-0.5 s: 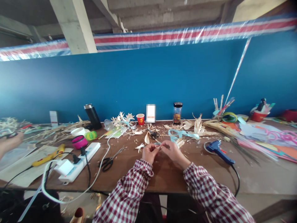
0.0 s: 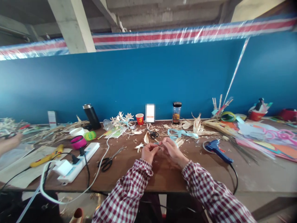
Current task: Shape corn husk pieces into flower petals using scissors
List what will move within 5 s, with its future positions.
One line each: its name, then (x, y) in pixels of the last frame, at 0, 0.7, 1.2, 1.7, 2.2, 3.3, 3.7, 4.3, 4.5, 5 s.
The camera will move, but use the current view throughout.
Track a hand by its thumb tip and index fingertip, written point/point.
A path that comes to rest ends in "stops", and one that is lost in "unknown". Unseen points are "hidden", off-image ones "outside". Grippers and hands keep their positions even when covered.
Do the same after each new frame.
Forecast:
light blue paper strip: (157, 145) (156, 144) (155, 144) (154, 144) (152, 144) (154, 146) (158, 147) (160, 152) stops
left hand: (160, 146)/(157, 147) (160, 146)/(157, 146) (159, 146)/(160, 145) (159, 146)/(160, 150) (158, 145)/(159, 148) (163, 150)/(162, 153) (159, 146)/(157, 149) (162, 148)/(160, 148) (161, 147)/(160, 146) (158, 147)/(159, 146)
right hand: (163, 140)/(164, 143) (162, 142)/(160, 145) (164, 141)/(161, 143) (163, 141)/(161, 143) (163, 146)/(156, 143) (164, 143)/(160, 144) (164, 145)/(161, 146) (162, 144)/(162, 146) (161, 145)/(160, 147) (160, 145)/(159, 147)

